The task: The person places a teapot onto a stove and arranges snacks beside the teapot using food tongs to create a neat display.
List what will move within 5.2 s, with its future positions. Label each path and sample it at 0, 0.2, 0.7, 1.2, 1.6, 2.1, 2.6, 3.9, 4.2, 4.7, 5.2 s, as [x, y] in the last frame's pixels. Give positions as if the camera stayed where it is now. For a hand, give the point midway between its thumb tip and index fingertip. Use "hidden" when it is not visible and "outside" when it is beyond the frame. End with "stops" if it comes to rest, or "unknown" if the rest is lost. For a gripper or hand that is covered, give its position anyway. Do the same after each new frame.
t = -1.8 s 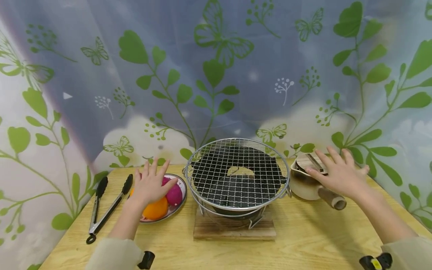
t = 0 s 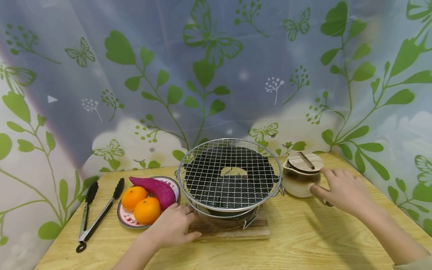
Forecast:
ceramic teapot with wooden lid: [301, 177] [301, 177] [301, 177] [301, 177] [301, 177] [301, 178] [301, 177] [302, 176] [303, 177] [308, 171] [311, 157]
left hand: [199, 223] [201, 224] [205, 229] [205, 239] stops
right hand: [309, 174] [309, 179] [309, 184] [307, 184] [306, 185] [308, 187] [310, 183] [313, 182] [316, 183] [323, 178] [326, 167]

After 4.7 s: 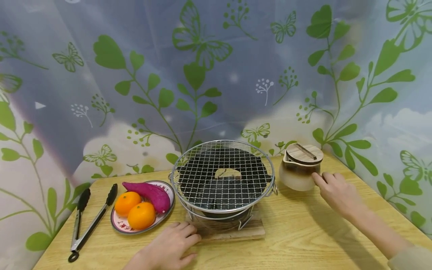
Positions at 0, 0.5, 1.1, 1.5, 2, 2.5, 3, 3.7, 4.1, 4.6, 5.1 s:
ceramic teapot with wooden lid: [300, 170] [302, 156] [297, 145] [293, 137] [285, 128] [273, 122] [261, 123] [246, 127] [238, 130] [229, 132] [227, 133]
right hand: [314, 176] [316, 165] [314, 154] [312, 148] [303, 139] [292, 134] [280, 133] [265, 135] [259, 137] [250, 138] [249, 139]

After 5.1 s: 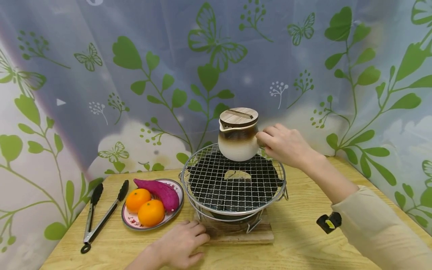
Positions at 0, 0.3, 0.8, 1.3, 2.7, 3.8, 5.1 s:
ceramic teapot with wooden lid: [238, 135] [239, 136] [239, 136] [246, 137] [249, 140] stops
right hand: [261, 141] [261, 142] [262, 142] [269, 143] [273, 147] stops

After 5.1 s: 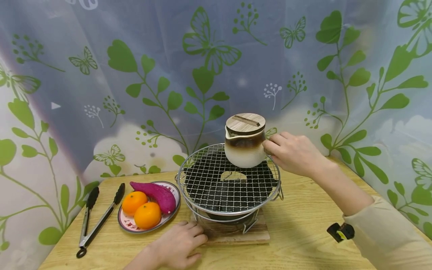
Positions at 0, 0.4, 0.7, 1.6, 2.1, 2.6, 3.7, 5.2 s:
left hand: [205, 243] [205, 242] [205, 242] [205, 242] [205, 242] [205, 242] [205, 243] [188, 238]
right hand: [267, 148] [266, 149] [265, 150] [264, 149] [263, 148] [263, 149] [286, 152] [265, 236]

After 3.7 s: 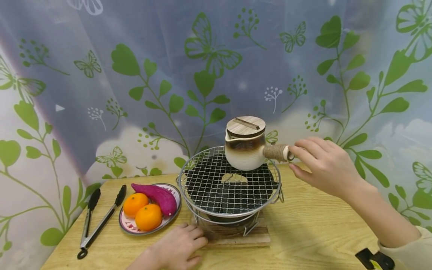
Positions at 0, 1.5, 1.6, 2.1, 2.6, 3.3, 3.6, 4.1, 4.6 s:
metal tongs with black tips: [99, 221] [99, 221] [99, 221] [99, 221] [99, 221] [99, 221] [99, 221] [99, 221] [110, 203]
left hand: [205, 245] [188, 240] [185, 235] [155, 215] [128, 207] [109, 199] [110, 204] [107, 211] [109, 216]
right hand: [286, 155] [265, 239] [264, 241] [257, 248] stops

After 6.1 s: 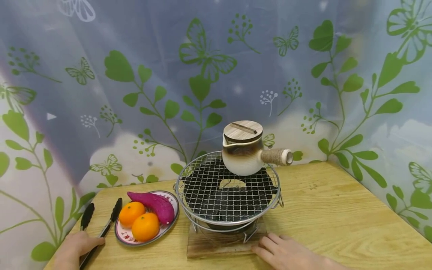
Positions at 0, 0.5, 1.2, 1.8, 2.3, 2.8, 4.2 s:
metal tongs with black tips: [96, 227] [95, 230] [97, 229] [85, 228] [80, 226] [84, 225] [81, 228]

